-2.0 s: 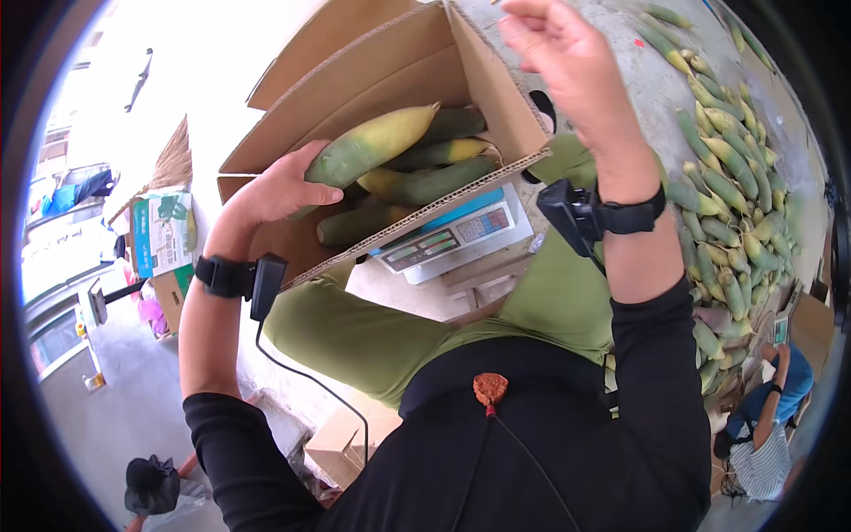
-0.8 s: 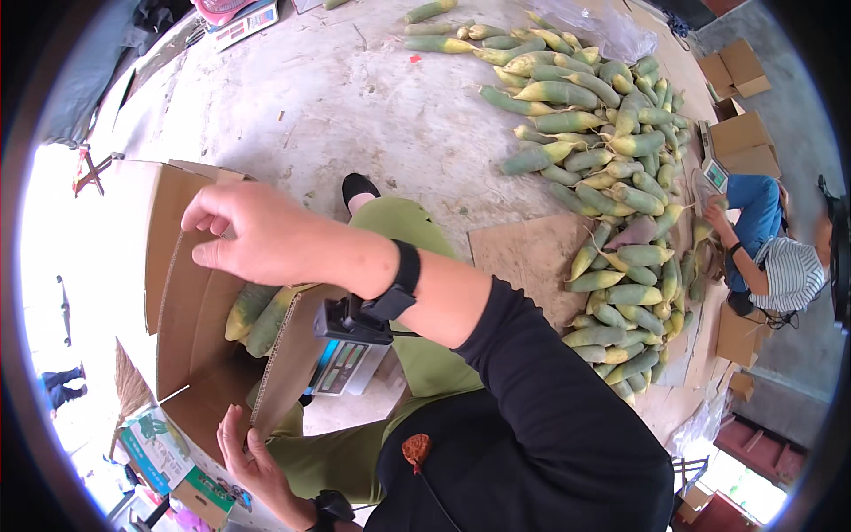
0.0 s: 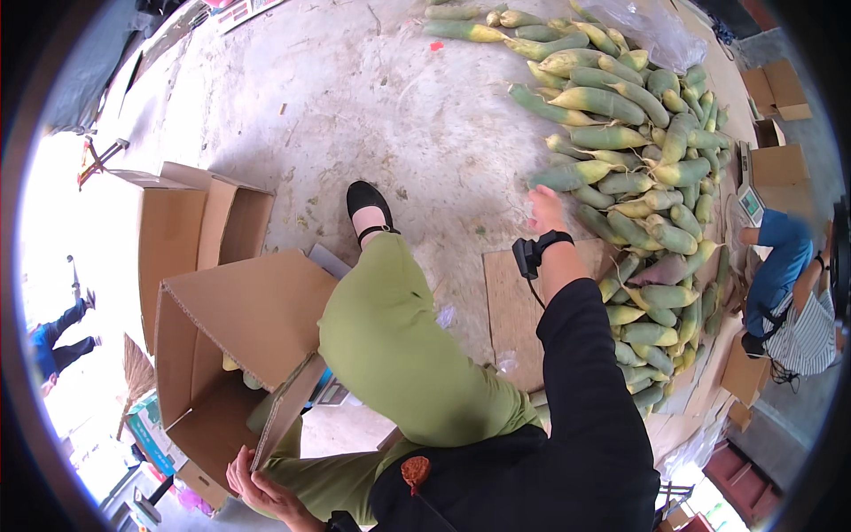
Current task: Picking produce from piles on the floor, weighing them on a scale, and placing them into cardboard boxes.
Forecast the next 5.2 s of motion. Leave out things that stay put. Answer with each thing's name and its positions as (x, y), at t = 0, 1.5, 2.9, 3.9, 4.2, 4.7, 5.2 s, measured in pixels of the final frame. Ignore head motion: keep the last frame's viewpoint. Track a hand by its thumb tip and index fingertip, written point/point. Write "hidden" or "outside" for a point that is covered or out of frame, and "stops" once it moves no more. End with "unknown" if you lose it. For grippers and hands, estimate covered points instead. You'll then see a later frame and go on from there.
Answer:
large green and yellow radish: (572, 176) (425, 153) (232, 375) (237, 354) stops
cardboard box of radishes: (239, 359) (239, 359) (239, 359) (244, 380) (242, 372) (235, 363) (237, 359)
left hand: (252, 473)/(242, 452) (259, 478)/(236, 453) (224, 400)/(213, 370) (241, 473)/(230, 463) (240, 469)/(233, 457) (219, 466)/(223, 450) (207, 458)/(213, 444)
right hand: (523, 192)/(529, 186) (476, 222)/(459, 204) (195, 283)/(195, 277) (212, 277)/(213, 268) (209, 276)/(209, 267) (202, 303)/(202, 293) (279, 221)/(267, 205)

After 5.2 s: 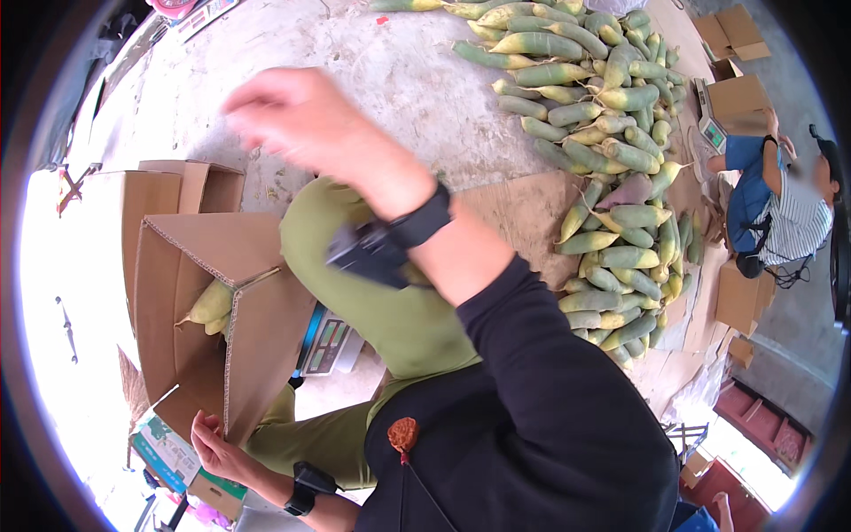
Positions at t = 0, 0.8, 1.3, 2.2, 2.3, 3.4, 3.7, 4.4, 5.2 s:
small green and yellow radish: (580, 210) (580, 210) (577, 207) (129, 394) (139, 403) (243, 359) stops
left hand: (194, 425)/(200, 411) (192, 427)/(201, 416) (203, 422)/(211, 410) (217, 419)/(211, 415) (216, 419)/(209, 413) (214, 423)/(205, 418) (215, 439)/(205, 435) (229, 473)/(219, 467) (231, 434)/(225, 418)
right hand: (250, 123)/(241, 119) (541, 239)/(546, 235) (564, 209)/(561, 217) (61, 363)/(108, 359) (90, 383)/(126, 381) (162, 317)/(162, 308) (240, 125)/(236, 125) (192, 193)/(191, 191) (302, 122)/(294, 121)

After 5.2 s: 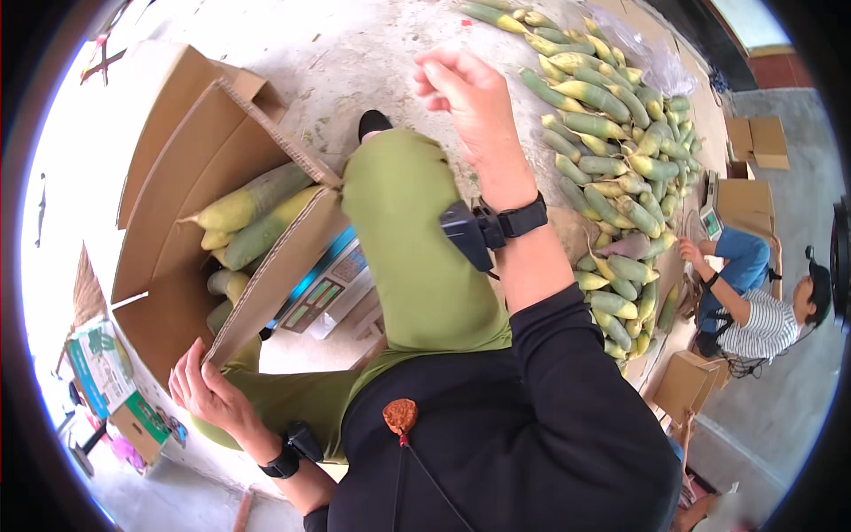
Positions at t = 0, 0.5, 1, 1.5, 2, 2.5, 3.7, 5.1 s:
green and yellow radish: (589, 281) (589, 281) (580, 280) (547, 255) (465, 74) (147, 343) hidden (271, 262)
cardboard box of radishes: (226, 226) (217, 232) (212, 237) (225, 237) (226, 236) (231, 228) (234, 219) (234, 219)
open cardboard box with radishes: hidden hidden hidden hidden hidden (353, 521) (353, 521) (399, 479)
left hand: (202, 361)/(197, 342) (190, 365)/(188, 349) (187, 368)/(189, 358) (203, 359)/(201, 353) (214, 346)/(205, 344) (222, 337)/(210, 338) (223, 423)/(209, 422) (358, 487)/(360, 486)
right hand: (428, 70)/(416, 66) (528, 259)/(530, 254) (556, 272)/(566, 273) (545, 247)/(545, 244) (528, 118)/(513, 97) (239, 227)/(228, 242) (284, 116)/(260, 92) (288, 139)/(270, 115)

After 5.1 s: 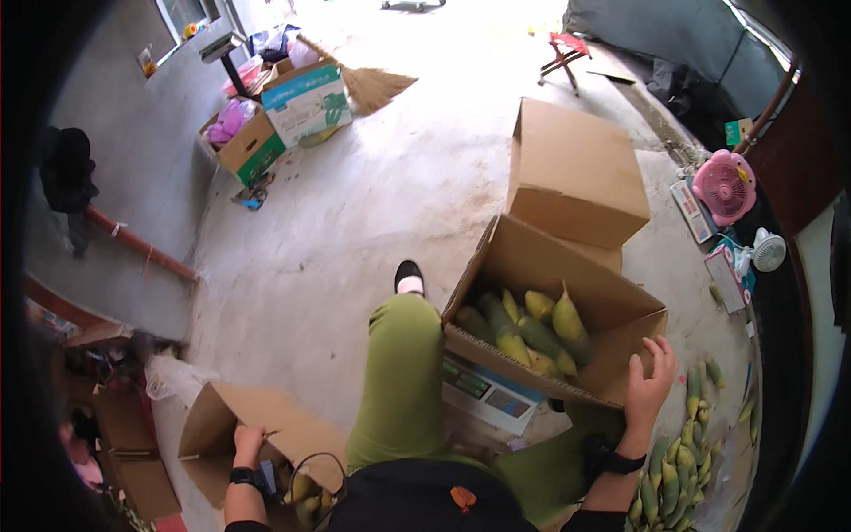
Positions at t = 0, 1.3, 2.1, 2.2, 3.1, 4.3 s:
open cardboard box with radishes: (299, 479) (287, 472) (282, 524) (285, 520) outside outside
open cardboard box with radishes: (226, 426) (226, 426) (226, 426) (226, 426) (227, 426) (256, 463)
left hand: (260, 429)/(258, 429) (356, 462)/(352, 450) outside/(359, 526) (368, 531)/(367, 523) (263, 382)/(256, 377) (327, 451)/(310, 452)
right hand: (636, 361)/(647, 343) (651, 349)/(657, 334) (648, 342)/(653, 327) (651, 343)/(657, 329) (655, 347)/(660, 335) (656, 350)/(661, 335)

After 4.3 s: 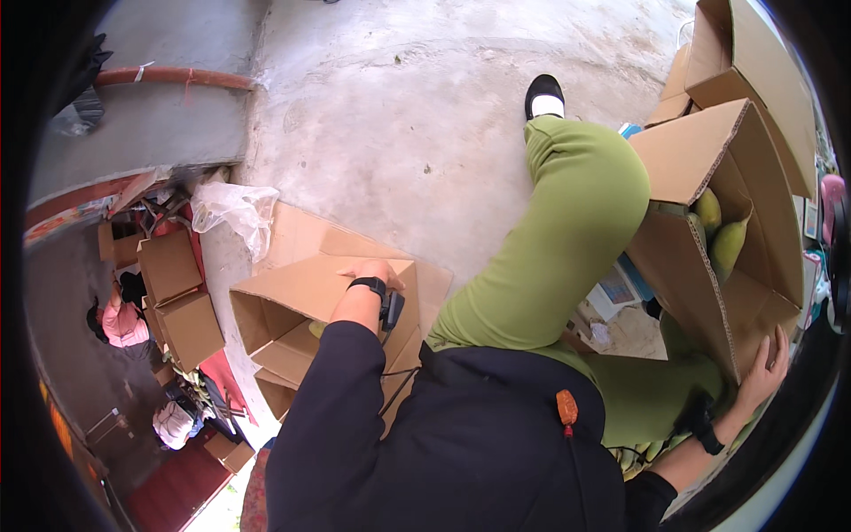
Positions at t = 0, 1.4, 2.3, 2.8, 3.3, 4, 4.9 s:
cardboard box of radishes: (718, 239) (724, 237) (739, 110) (383, 12) (325, 243) (318, 233) (390, 270)
plain brown cardboard box: (751, 73) (751, 73) (751, 73) (751, 73) (751, 73) (751, 73) (767, 91)
open cardboard box with radishes: (316, 319) (352, 327) (352, 327) (352, 327) (352, 327) (352, 327) hidden
left hand: (400, 291)/(379, 288) (710, 169)/(666, 139) outside (201, 62)/(196, 75) (235, 252)/(228, 250) (219, 207)/(215, 208) (726, 47)/(683, 15)
right hand: (770, 340)/(779, 328) (764, 331)/(753, 344) unknown

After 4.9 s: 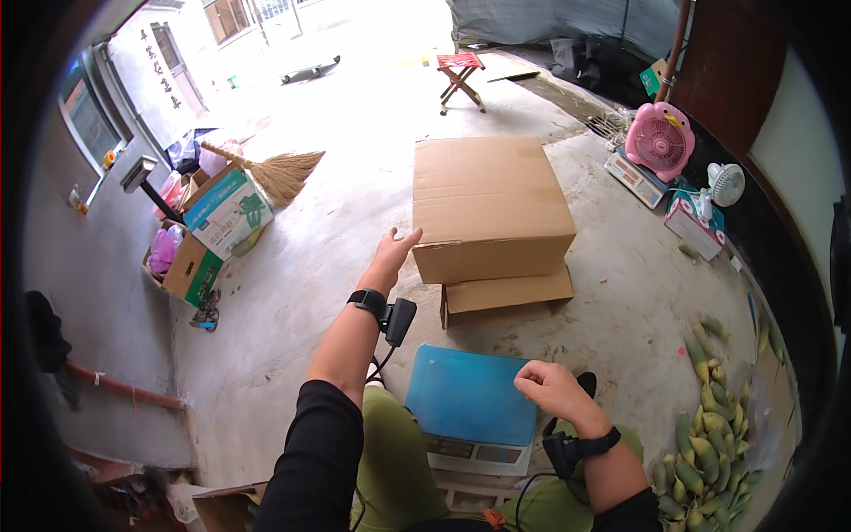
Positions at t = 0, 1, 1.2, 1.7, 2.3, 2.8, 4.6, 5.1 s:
thick green radish: hidden hidden hidden (657, 427) (657, 427) (627, 426) (486, 424) (480, 382)
plain brown cardboard box: (489, 206) (499, 294) (489, 354) (485, 370) (491, 386) (488, 383) (479, 370) (479, 370)
left hand: (421, 232)/(395, 232) (419, 378)/(422, 367) (407, 422)/(413, 413) (417, 432)/(435, 410) (446, 448)/(457, 437) (439, 449)/(456, 431) (455, 451)/(476, 402) (472, 392)/(486, 365)
right hand: (520, 381)/(520, 383) (640, 332)/(636, 327) (628, 335)/(619, 331) (599, 353)/(592, 347) (705, 375)/(698, 372) (607, 423)/(618, 422) (558, 439)/(547, 421) (554, 433)/(555, 417)

